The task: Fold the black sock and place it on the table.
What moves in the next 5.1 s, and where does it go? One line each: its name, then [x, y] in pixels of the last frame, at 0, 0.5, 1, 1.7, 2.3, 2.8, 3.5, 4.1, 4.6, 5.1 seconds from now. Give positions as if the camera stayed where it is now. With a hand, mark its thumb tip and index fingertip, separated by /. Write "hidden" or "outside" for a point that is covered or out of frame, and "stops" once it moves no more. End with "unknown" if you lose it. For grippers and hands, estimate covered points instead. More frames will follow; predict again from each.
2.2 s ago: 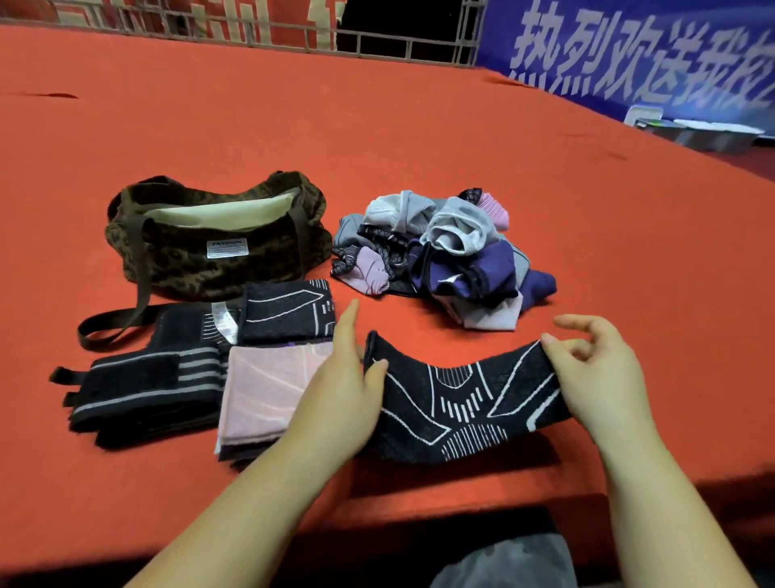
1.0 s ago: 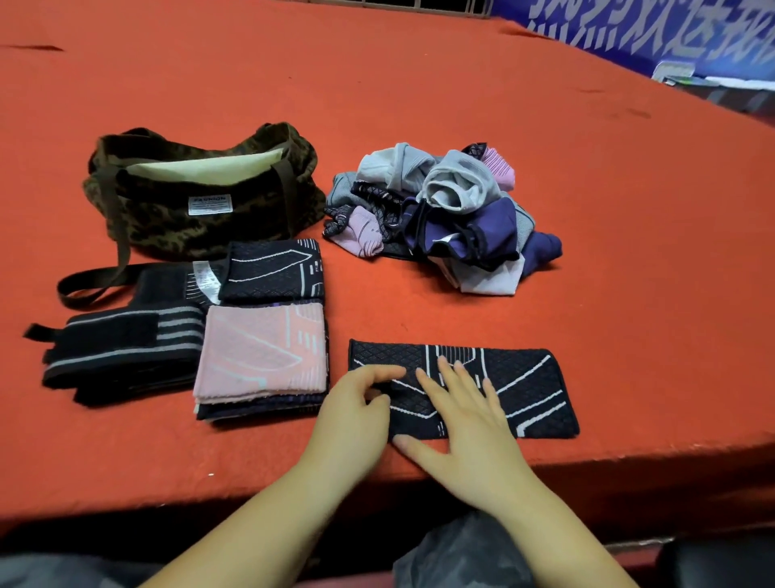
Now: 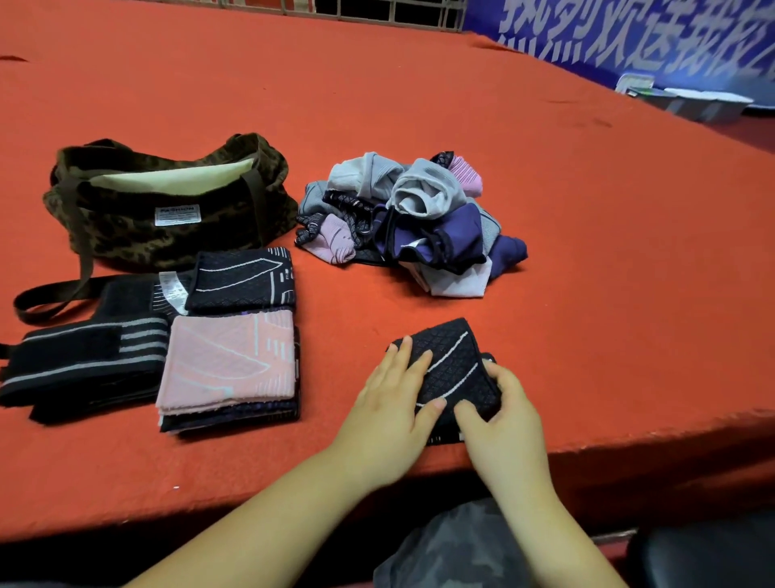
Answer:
black sock with white lines: [448, 376] [452, 392] [454, 390] [359, 340] [257, 293] [253, 270] [257, 288] [257, 288] [224, 285] [224, 285]
left hand: [441, 390]/[425, 337] [450, 431]/[449, 364] [453, 420]/[455, 366] [360, 308]/[384, 314] [193, 267]/[217, 269] [203, 229]/[199, 252] [229, 270]/[231, 239] [232, 281]/[227, 250] [399, 251]/[401, 232] [424, 206]/[424, 192]
right hand: [460, 404]/[470, 356] [484, 418]/[498, 377] [477, 387]/[498, 398] [331, 387]/[338, 281] [248, 291]/[249, 279] [259, 254]/[275, 237] [253, 264]/[257, 236] [263, 287]/[267, 256] [419, 251]/[418, 230] [435, 216]/[444, 183]

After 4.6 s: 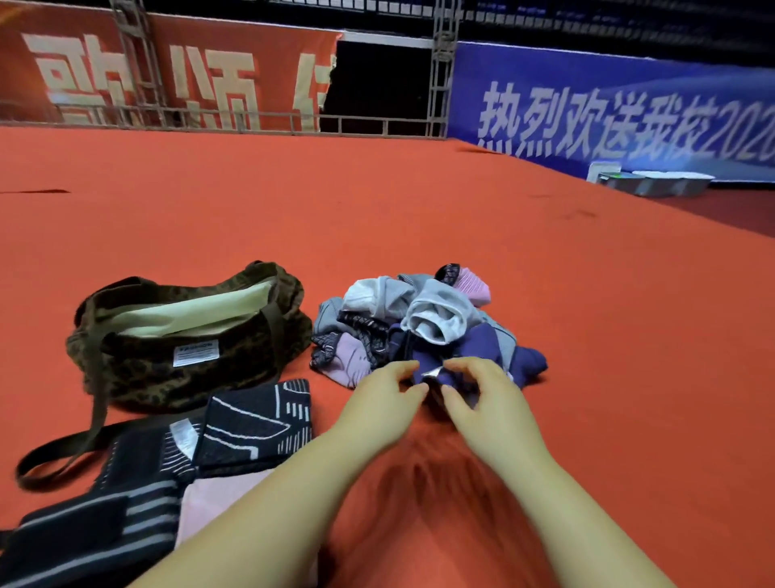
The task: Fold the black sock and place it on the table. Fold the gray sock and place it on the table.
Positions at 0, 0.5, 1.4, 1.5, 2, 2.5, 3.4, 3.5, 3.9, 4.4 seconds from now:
light gray patterned sock: [438, 314] [439, 310] [354, 414] [345, 422] [323, 448] [316, 473] [336, 456] [340, 462] [418, 484] [464, 524]
left hand: [422, 386]/[421, 361] [441, 333]/[439, 316] [322, 348]/[339, 359] [306, 372]/[327, 379] [314, 435]/[308, 427] [253, 418]/[271, 434] [193, 427]/[218, 446] [184, 427]/[212, 443] [314, 428]/[331, 444] [433, 561]/[374, 491]
right hand: [444, 388]/[440, 365] [452, 340]/[458, 306] [359, 386]/[372, 401] [354, 385]/[366, 401] [345, 396]/[339, 427] [349, 436]/[372, 483] [479, 443]/[498, 484] [494, 436]/[515, 479] [535, 429]/[546, 475] [529, 535]/[538, 525]

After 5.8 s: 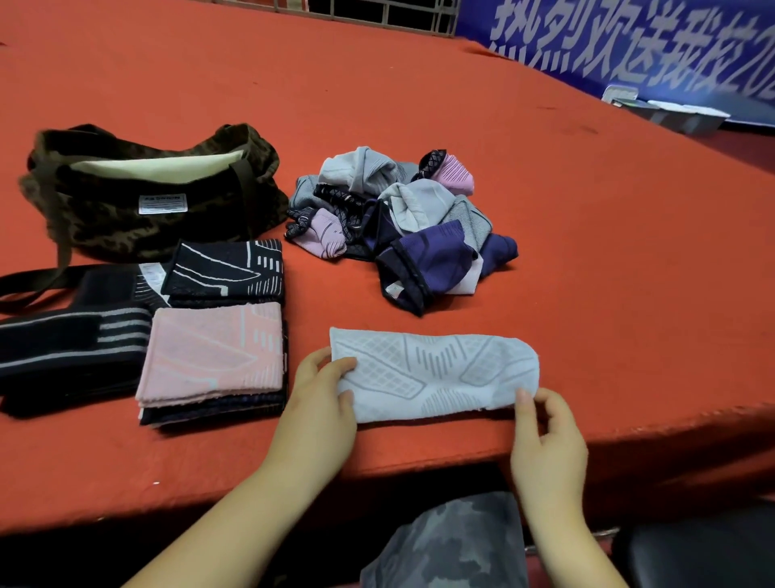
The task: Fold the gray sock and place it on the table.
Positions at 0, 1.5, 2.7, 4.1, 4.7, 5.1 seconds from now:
light gray patterned sock: [434, 375] [435, 408] [431, 404] [493, 397] stops
left hand: [340, 384]/[349, 350] [351, 341]/[338, 282] [336, 410]/[339, 370] [514, 434]/[498, 362] [494, 431]/[477, 354] [436, 354]/[438, 352]
right hand: [520, 383]/[516, 393] [509, 349]/[517, 312] [348, 471]/[352, 379] [517, 395]/[538, 382] [524, 410]/[516, 377] [465, 398]/[450, 360]

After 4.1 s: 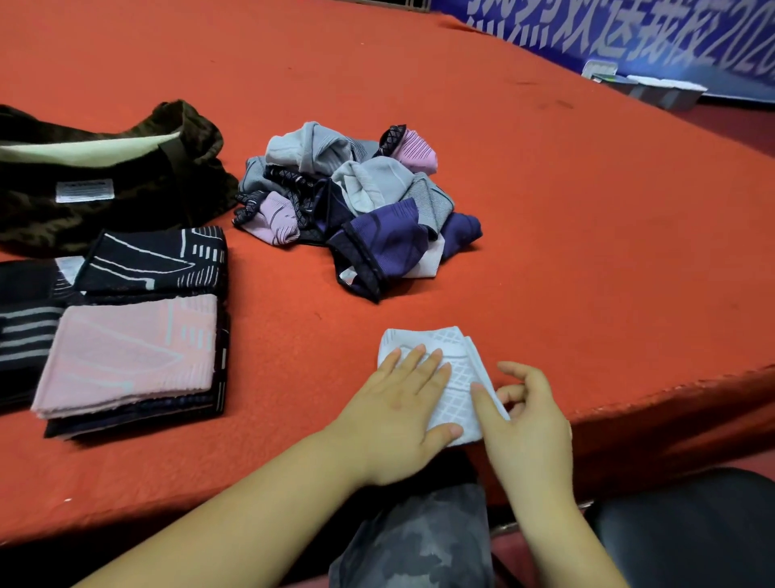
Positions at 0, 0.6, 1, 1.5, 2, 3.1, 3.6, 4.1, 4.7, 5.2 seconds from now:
light gray patterned sock: [446, 386] [442, 389] [443, 387] [441, 388] [437, 391] [172, 261] [166, 277] [132, 335] [135, 351] [143, 359]
left hand: [464, 425]/[453, 347] [442, 422]/[433, 340] [391, 342]/[395, 340] [401, 336]/[394, 337] [388, 351]/[353, 337] [177, 243]/[243, 256] [115, 242]/[157, 241] [85, 298]/[68, 306] [89, 317]/[44, 303] [119, 364]/[128, 363]
right hand: [470, 382]/[493, 367] [480, 396]/[472, 362] [416, 388]/[404, 347] [407, 394]/[405, 343] [456, 377]/[492, 352] [133, 337]/[155, 305] [188, 246]/[186, 258] [151, 317]/[188, 315] [161, 333]/[201, 296] [110, 362]/[142, 320]

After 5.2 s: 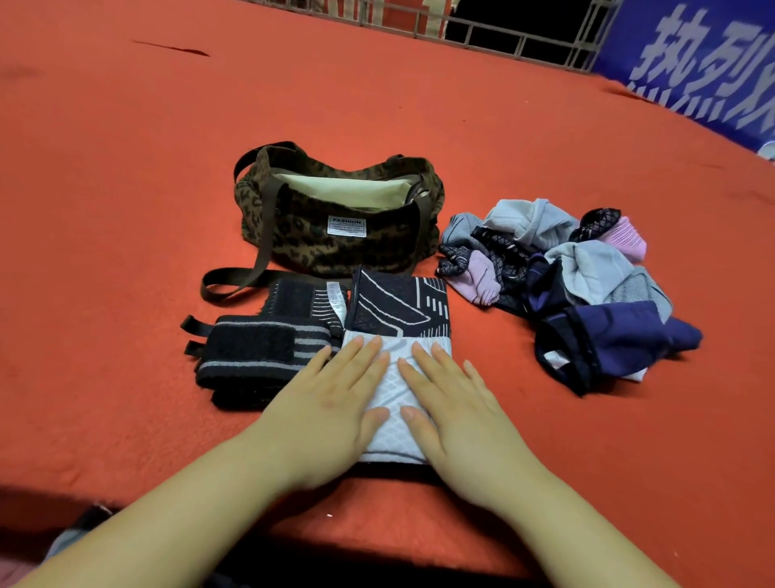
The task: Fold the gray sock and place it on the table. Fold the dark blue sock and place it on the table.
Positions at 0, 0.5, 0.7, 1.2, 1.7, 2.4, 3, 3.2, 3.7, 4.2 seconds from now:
dark blue sock with purple pattern: [599, 343] [599, 343] [599, 343] [606, 340] [615, 377] [593, 481] [607, 477] [599, 447] [584, 411] [588, 464]
left hand: [384, 400]/[362, 389] [418, 413]/[395, 339] [473, 368]/[493, 313] [581, 359]/[562, 344] [578, 355]/[576, 351] [578, 433]/[603, 415] [578, 405]/[586, 413] [537, 375]/[554, 384] [460, 328]/[481, 344] [592, 445]/[522, 371]
right hand: [394, 404]/[395, 360] [417, 431]/[413, 352] [513, 413]/[505, 336] [626, 349]/[670, 307] [663, 367]/[682, 356] [625, 446]/[604, 434] [666, 437]/[655, 457] [704, 449]/[695, 475] outside/[755, 475] [654, 484]/[695, 456]

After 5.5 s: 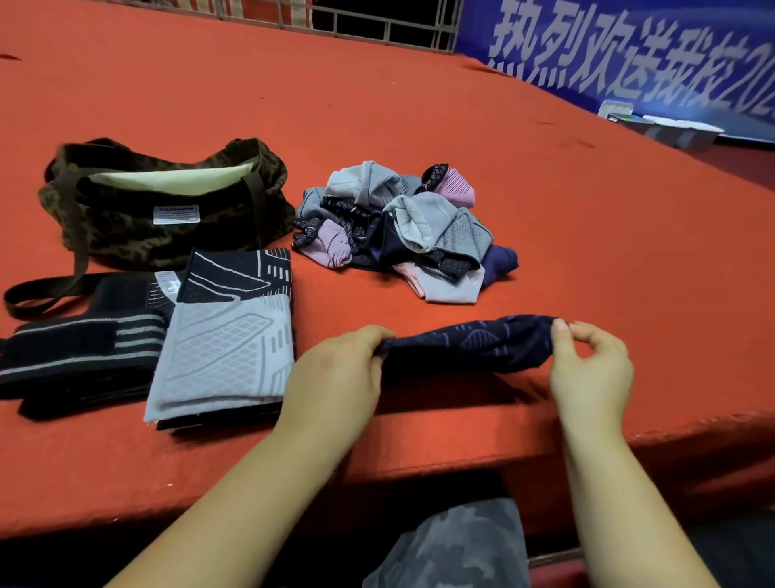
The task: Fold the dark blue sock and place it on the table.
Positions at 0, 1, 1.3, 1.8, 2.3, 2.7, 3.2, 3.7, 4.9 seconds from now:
dark blue sock with purple pattern: [466, 346] [443, 405] [451, 394] [467, 401] [441, 403] [442, 406] [444, 405] [477, 388] [486, 394]
left hand: [375, 347]/[397, 325] [345, 380]/[352, 321] [357, 347]/[363, 316] [346, 308]/[331, 349] [418, 401]/[404, 353] [367, 414]/[361, 365] [370, 383]/[376, 370] [467, 381]/[449, 324] [465, 383]/[465, 390]
right hand: [560, 319]/[557, 329] [512, 384]/[522, 379] [536, 355]/[539, 368] [586, 318]/[600, 344] [428, 407]/[438, 363] [419, 439]/[429, 375] [384, 410]/[395, 369] [489, 396]/[508, 350] [501, 402]/[515, 364]

